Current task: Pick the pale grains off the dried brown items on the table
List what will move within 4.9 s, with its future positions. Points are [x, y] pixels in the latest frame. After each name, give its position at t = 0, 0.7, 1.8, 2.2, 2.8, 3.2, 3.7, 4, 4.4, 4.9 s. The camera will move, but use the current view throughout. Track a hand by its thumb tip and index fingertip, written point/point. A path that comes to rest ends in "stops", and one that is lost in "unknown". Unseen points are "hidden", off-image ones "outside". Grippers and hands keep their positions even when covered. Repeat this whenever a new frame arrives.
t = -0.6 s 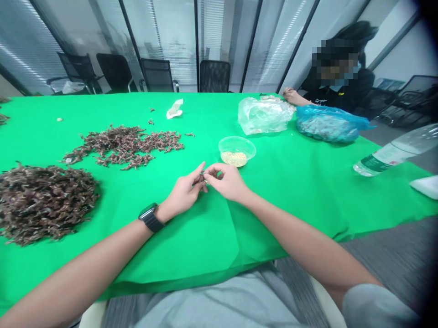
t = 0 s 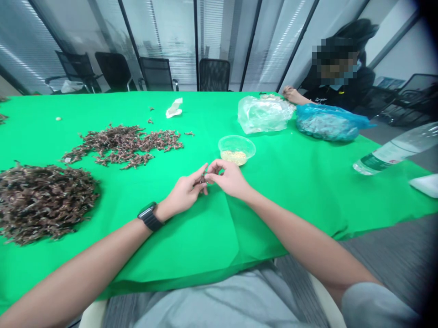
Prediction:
dried brown sprig with pale grains: [201, 179] [201, 179] [200, 172] [201, 171] [194, 168] stops
left hand: [206, 185]/[209, 164] [207, 184]/[207, 161] [204, 177]/[205, 170] [203, 177]/[206, 171] [198, 172]/[200, 169] [198, 171]/[200, 169] [199, 168]/[202, 170] stops
right hand: [206, 176]/[208, 175] [205, 177]/[205, 169] [203, 175]/[202, 170] [203, 172]/[201, 167] [212, 180]/[211, 182] [209, 175]/[210, 178] [206, 169]/[208, 173] stops

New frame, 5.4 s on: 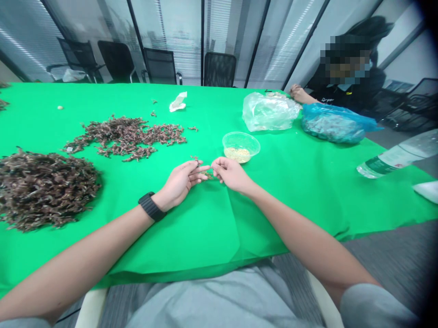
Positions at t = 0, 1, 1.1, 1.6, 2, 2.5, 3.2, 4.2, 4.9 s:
dried brown sprig with pale grains: [197, 160] [197, 159] [198, 159] [197, 159] [200, 161] [207, 166] stops
left hand: [198, 163]/[203, 164] [200, 161]/[203, 163] [200, 161]/[204, 163] [199, 162]/[203, 163] [204, 163]/[205, 165] [212, 170]/[213, 169] [211, 169]/[217, 172] [212, 171]/[216, 168] [213, 173]/[215, 164]

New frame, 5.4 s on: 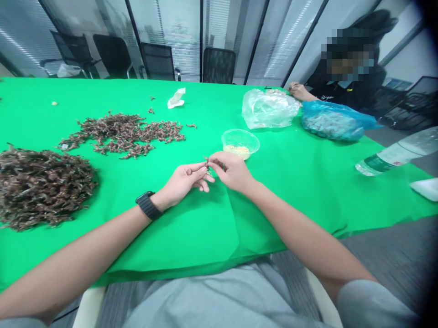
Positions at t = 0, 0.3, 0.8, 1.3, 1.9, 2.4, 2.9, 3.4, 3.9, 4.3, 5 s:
left hand: [209, 170]/[214, 166] [210, 170]/[215, 166] [212, 171]/[215, 164] [212, 170]/[213, 158] [213, 170]/[215, 161] [210, 175]/[212, 158] [212, 170]/[216, 167] [211, 170]/[214, 178] [210, 172]/[214, 167] [210, 170]/[214, 162] [212, 172]/[216, 169]
right hand: [209, 165]/[208, 167] [210, 164]/[212, 170] [208, 164]/[212, 171] [208, 159]/[211, 166] [210, 165]/[210, 169] [211, 165]/[217, 166] [211, 168]/[212, 174] [210, 166]/[213, 174] [209, 163]/[213, 171] [210, 162]/[214, 168] [209, 166]/[215, 175]

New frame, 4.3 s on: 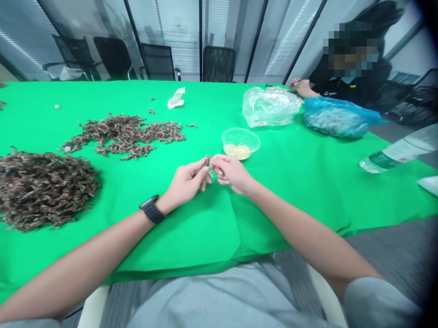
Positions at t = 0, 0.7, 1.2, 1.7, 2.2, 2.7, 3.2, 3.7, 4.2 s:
left hand: [211, 170]/[215, 161] [212, 171]/[217, 168] [209, 167]/[212, 159] [213, 171]/[217, 169] [210, 170]/[214, 162] [212, 171]/[215, 167] [204, 161]/[202, 163] [206, 166]/[204, 167] [208, 168]/[203, 170]
right hand: [211, 161]/[215, 168] [210, 166]/[216, 174] [212, 159]/[215, 166] [209, 167]/[216, 175] [209, 162]/[213, 171] [210, 167]/[217, 175] [214, 157]/[214, 166] [208, 163]/[207, 169] [207, 167]/[209, 174]

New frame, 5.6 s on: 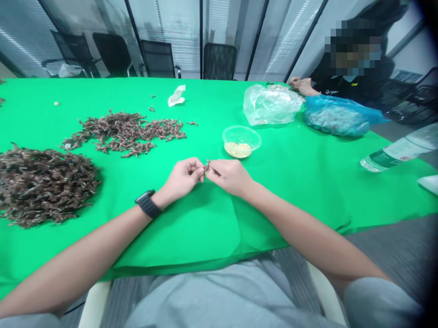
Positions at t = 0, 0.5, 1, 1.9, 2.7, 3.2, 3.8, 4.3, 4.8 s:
dried brown sprig with pale grains: [206, 168] [206, 168] [207, 165] [147, 142] outside [9, 157] hidden hidden hidden
left hand: [211, 171]/[204, 174] [208, 168]/[203, 173] [210, 168]/[209, 168] [139, 148]/[150, 142] outside outside [35, 132]/[45, 123] [153, 146]/[144, 147] [149, 143]/[146, 143]
right hand: [209, 170]/[215, 178] [211, 169]/[211, 178] [209, 165]/[211, 173] [209, 163]/[210, 170] [209, 166]/[210, 172] [209, 166]/[210, 173] [209, 166]/[208, 174] [209, 168]/[209, 166] [210, 169]/[208, 166]

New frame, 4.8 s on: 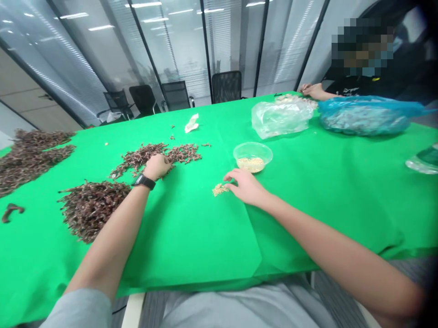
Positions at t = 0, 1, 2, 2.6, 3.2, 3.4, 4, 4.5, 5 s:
dried brown sprig with pale grains: hidden [204, 179] hidden [210, 179] [208, 179] [206, 184] [214, 187] [212, 183] [216, 184]
left hand: [172, 167]/[169, 167] [214, 180]/[209, 181] [217, 187]/[214, 187] [211, 184]/[208, 183] [216, 182]/[214, 181] [218, 186]/[213, 186] [220, 189]/[220, 188] [216, 181]/[219, 180] [222, 188]/[223, 189]
right hand: [225, 185]/[224, 183] [224, 186]/[224, 186] [207, 229]/[192, 224] [226, 188]/[227, 188] [223, 180]/[225, 183] [221, 181]/[223, 184] [221, 187]/[222, 189] [225, 180]/[225, 183] [221, 184]/[221, 188]

